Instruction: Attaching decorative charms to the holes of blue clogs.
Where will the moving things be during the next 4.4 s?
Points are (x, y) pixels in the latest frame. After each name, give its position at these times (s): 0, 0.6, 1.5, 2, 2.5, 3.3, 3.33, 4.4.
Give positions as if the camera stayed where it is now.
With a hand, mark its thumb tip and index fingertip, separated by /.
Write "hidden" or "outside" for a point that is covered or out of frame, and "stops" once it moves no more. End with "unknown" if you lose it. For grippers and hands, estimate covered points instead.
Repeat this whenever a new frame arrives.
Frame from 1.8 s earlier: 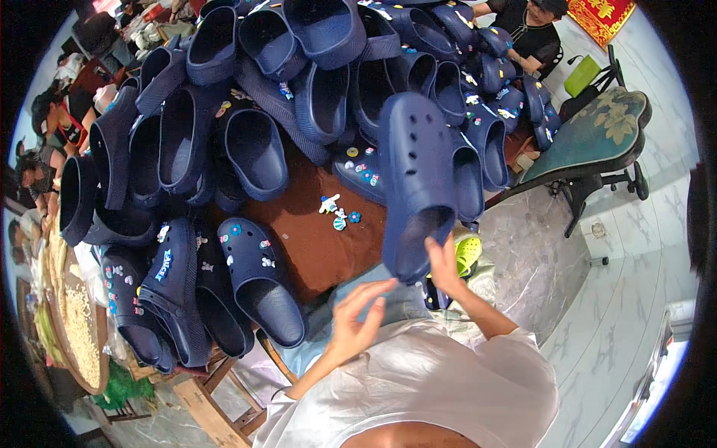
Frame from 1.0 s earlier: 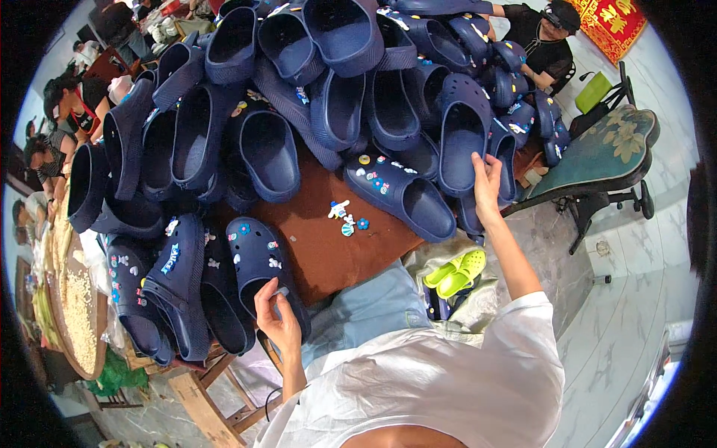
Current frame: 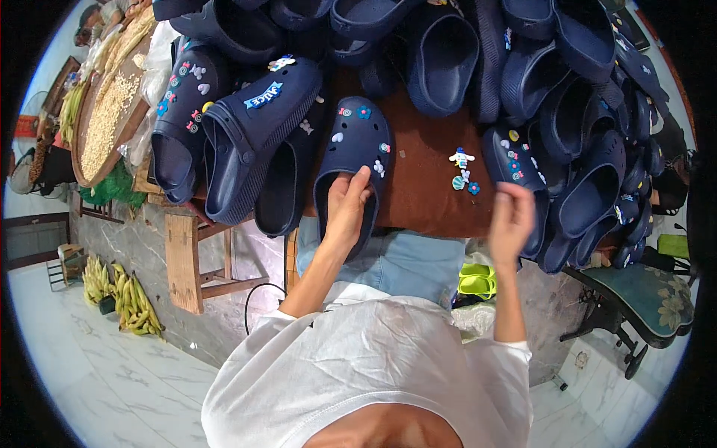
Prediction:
navy clog: (353, 174) (360, 173) (369, 183) (369, 186) (368, 186) (370, 189) (370, 189) (362, 201)
white bunny charm: (379, 168) (386, 180) hidden hidden (448, 162) stops
pink lollipop charm: (384, 148) (395, 161) (399, 166) (399, 166) hidden hidden hidden hidden
blue flower charm: (363, 112) (378, 120) (377, 129) (378, 129) (378, 128) (379, 129) (379, 129) (377, 148)
pink lollipop charm: (345, 112) (359, 117) (358, 128) (358, 128) (358, 128) (359, 129) (359, 130) (357, 147)
pale heart charm: (337, 137) (348, 145) (351, 156) (352, 157) (352, 156) (353, 157) (353, 157) (348, 174)
left hand: (364, 168)/(365, 161) (369, 184)/(369, 184) (378, 193)/(379, 184) (384, 179)/(378, 163) (375, 180)/(374, 167) (371, 200)/(374, 179) (369, 194)/(372, 176) (390, 179)/(391, 166)
right hand: (503, 195)/(502, 189) (377, 186)/(391, 180) (429, 176)/(431, 175) (416, 166)/(431, 165) (393, 163)/(409, 168) (458, 160)/(457, 155) (459, 160)/(457, 152) (375, 156)/(382, 143)

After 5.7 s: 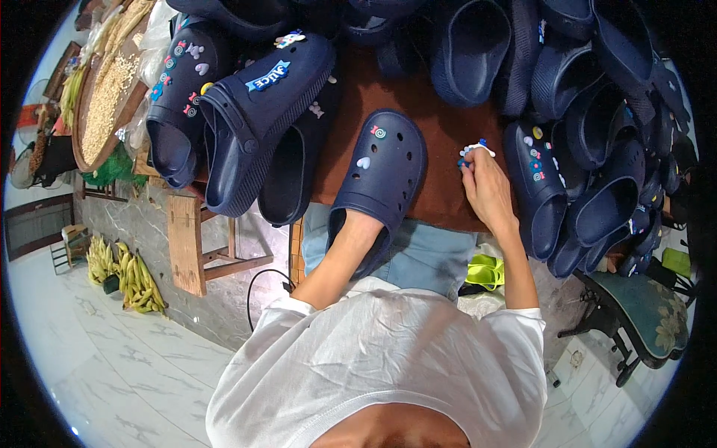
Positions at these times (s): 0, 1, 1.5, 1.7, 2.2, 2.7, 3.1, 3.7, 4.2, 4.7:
navy clog: (379, 188) (375, 189) (379, 187) (378, 188) (377, 189) (379, 193) (381, 184) (377, 185) (534, 205) (630, 212)
left hand: (377, 166)/(396, 148) (413, 155)/(409, 136) (396, 163)/(403, 145) (371, 168)/(385, 149) (345, 186)/(369, 165) (352, 188)/(363, 160) (349, 183)/(366, 160) (379, 209)/(376, 187) (517, 238)/(521, 217) (524, 282)/(545, 274)
right hand: (466, 167)/(469, 159) (373, 137)/(385, 127) (420, 147)/(433, 144) (460, 163)/(469, 159) (395, 166)/(394, 149) (357, 168)/(362, 157) (445, 157)/(449, 150) (466, 190)/(471, 180) (466, 264)/(508, 236) (613, 243)/(628, 233)

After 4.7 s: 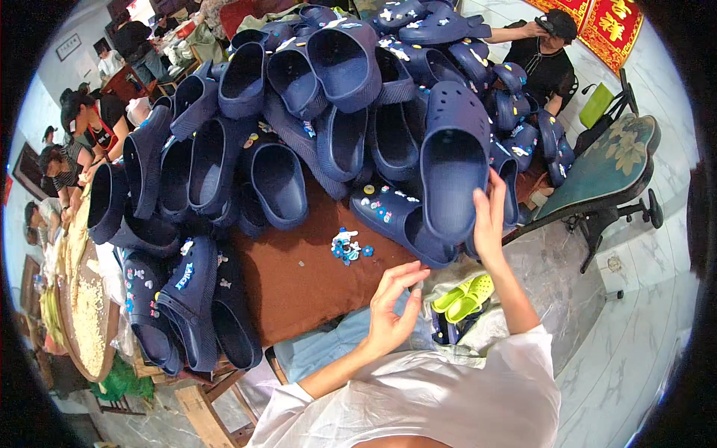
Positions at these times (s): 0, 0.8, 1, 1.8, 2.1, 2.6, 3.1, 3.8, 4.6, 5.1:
navy clog: (455, 162) (435, 135) stops
navy clog: (506, 179) (506, 179) (506, 179) (504, 192) (529, 211) (357, 283) (300, 300) (308, 293) (299, 295) (306, 292)
blue Alice banner charm: hidden hidden hidden hidden (553, 199) (351, 258) (295, 258) (309, 252) (340, 236) hidden
white cartoon dog charm: hidden hidden hidden (496, 149) (543, 175) (314, 263) (268, 257) (288, 245) (279, 251) (288, 249)
green tree charm: hidden hidden hidden hidden (528, 206) (338, 300) (276, 288) (285, 278) (278, 285) (285, 283)
pink lollipop charm: hidden hidden hidden hidden (533, 222) (357, 307) (289, 296) (293, 290) (286, 298) (295, 297)
left hand: (417, 292)/(425, 274) (399, 298)/(406, 283) (388, 299)/(394, 284) (376, 302)/(381, 288) (380, 304)/(385, 290) (325, 305)/(320, 293) (282, 310)/(269, 300) (284, 296)/(273, 286) (329, 316)/(320, 305) (298, 282)/(300, 273)
right hand: (477, 191)/(487, 168) (480, 140)/(475, 136) (506, 170)/(515, 165) (518, 209)/(522, 206) (530, 245)/(538, 237) (410, 289)/(406, 276) (345, 312)/(343, 295) (307, 260)/(322, 252) (342, 237)/(345, 236) (339, 234)/(336, 225)

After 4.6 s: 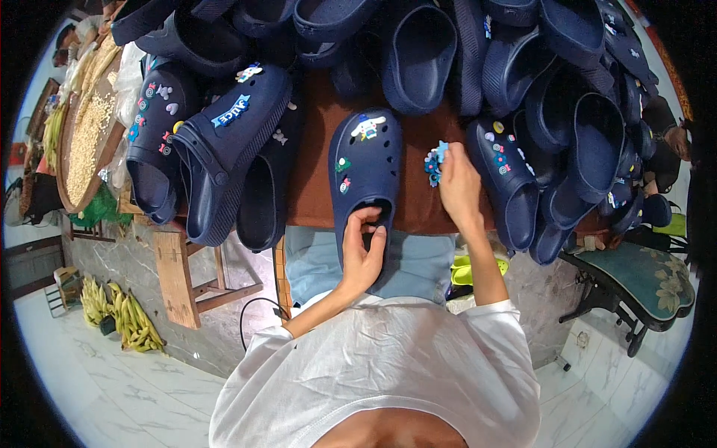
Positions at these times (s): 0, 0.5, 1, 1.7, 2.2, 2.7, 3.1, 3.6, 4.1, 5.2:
navy clog: (365, 190) (368, 188) (353, 207) (353, 207) (361, 204) (357, 202) (355, 201) (365, 199) (368, 197) (363, 202)
white cartoon dog charm: (367, 128) (372, 129) (371, 154) (391, 166) (443, 154) stops
green tree charm: (343, 165) (346, 165) (341, 182) (343, 182) (345, 187) (358, 175) (358, 168) (358, 169) (458, 164) hidden
pink lollipop charm: (345, 185) (349, 185) (338, 205) (335, 203) (339, 210) (352, 197) (351, 186) (346, 189) stops
left hand: (383, 230)/(380, 213) (363, 171)/(370, 161) (361, 172)/(372, 158) (369, 181)/(379, 169) (348, 188)/(364, 177) (357, 181)/(374, 170) (352, 192)/(359, 181) (350, 198)/(357, 182) (353, 206)/(360, 194) (340, 206)/(348, 196)
right hand: (444, 154)/(445, 154) (448, 152)/(450, 140) (379, 160)/(378, 134) (386, 168)/(399, 159) (447, 157)/(450, 146) (376, 181)/(371, 167) (374, 171)/(369, 156) (351, 178)/(354, 165) (451, 164)/(456, 158) (354, 192)/(351, 183)

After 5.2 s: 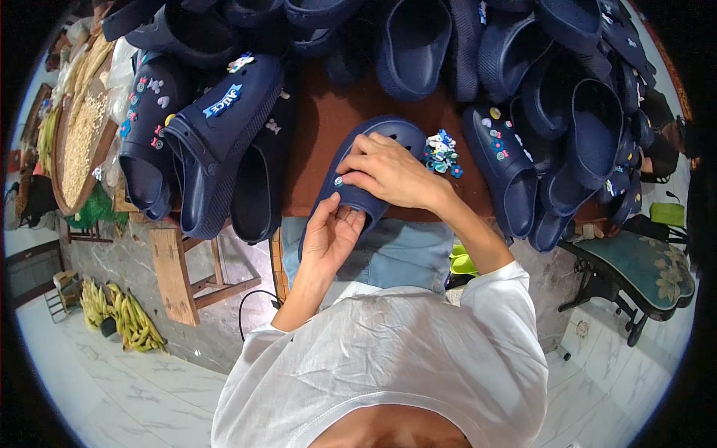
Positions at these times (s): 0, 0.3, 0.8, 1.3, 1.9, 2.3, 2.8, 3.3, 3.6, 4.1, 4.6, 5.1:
navy clog: (358, 190) (363, 188) (362, 181) (362, 173) (451, 222) (546, 252) (594, 221) (581, 205) (582, 208) (588, 206) (587, 204) (591, 212)
navy clog with heel strap: (221, 140) (221, 140) (221, 140) (221, 140) (221, 140) (221, 140) (221, 140) (221, 140) (221, 140) (223, 131) (220, 130) (328, 200)
white cartoon dog charm: (240, 63) (240, 63) (240, 63) (240, 63) (240, 63) (240, 63) (240, 63) (240, 63) (240, 63) (242, 61) (236, 63) (378, 135)
blue Alice banner charm: (223, 101) (223, 101) (223, 101) (223, 101) (223, 101) (223, 101) (223, 101) (223, 101) (223, 101) (224, 100) (218, 109) (349, 182)
left hand: (335, 196)/(342, 185) (333, 200)/(339, 191) (333, 193)/(341, 185) (334, 201)/(336, 198) (416, 266)/(424, 258) (471, 306)/(485, 296) (380, 213)/(384, 197) (329, 207)/(330, 191) (217, 204)/(208, 189) (222, 170)/(197, 154) (223, 176)/(209, 168) (324, 253)/(305, 232)
right hand: (349, 180)/(346, 172) (340, 189)/(337, 178) (367, 169)/(369, 157) (455, 169)/(462, 156) (392, 274)/(406, 241) (489, 269)/(494, 258) (578, 251)/(583, 250) (577, 224)/(575, 221) (578, 224)/(575, 222) (583, 221)/(583, 220) (585, 215)/(582, 212) (601, 231)/(608, 228)

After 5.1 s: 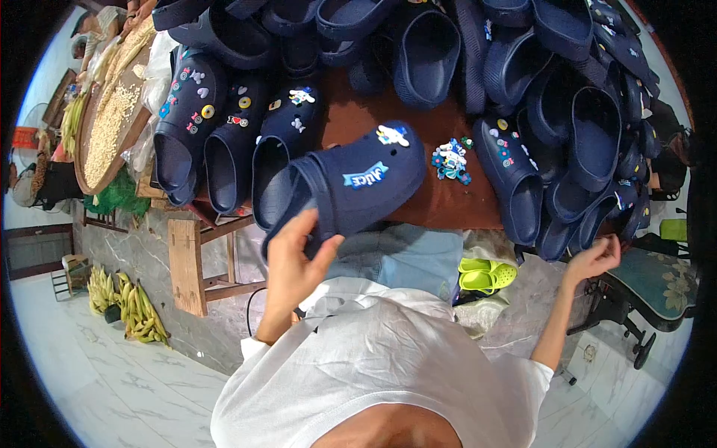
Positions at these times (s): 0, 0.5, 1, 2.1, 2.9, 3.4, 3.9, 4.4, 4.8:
navy clog with heel strap: (345, 190) (381, 196) (389, 198) (386, 196) (389, 193) (385, 188) (380, 181) stops
white cartoon dog charm: (392, 136) (415, 148) (412, 145) (411, 147) (423, 142) (449, 151) stops
blue Alice banner charm: (365, 176) (407, 198) (414, 197) (413, 203) (414, 194) (414, 192) (408, 177) (412, 182) (417, 180)
left hand: (337, 240)/(322, 219) (391, 251)/(385, 233) (396, 227)/(394, 203) (400, 168)/(413, 159) (393, 152)/(402, 142) (387, 192)/(396, 181) (375, 172)/(385, 162) (382, 178)/(390, 171) (378, 179)/(390, 171)
right hand: (605, 239)/(613, 237) (443, 178)/(446, 149) (422, 154)/(427, 131) (404, 152)/(421, 142) (416, 147)/(423, 138) (426, 188)/(426, 171) (415, 180)/(407, 156) (408, 193)/(419, 174) (407, 192)/(416, 177)

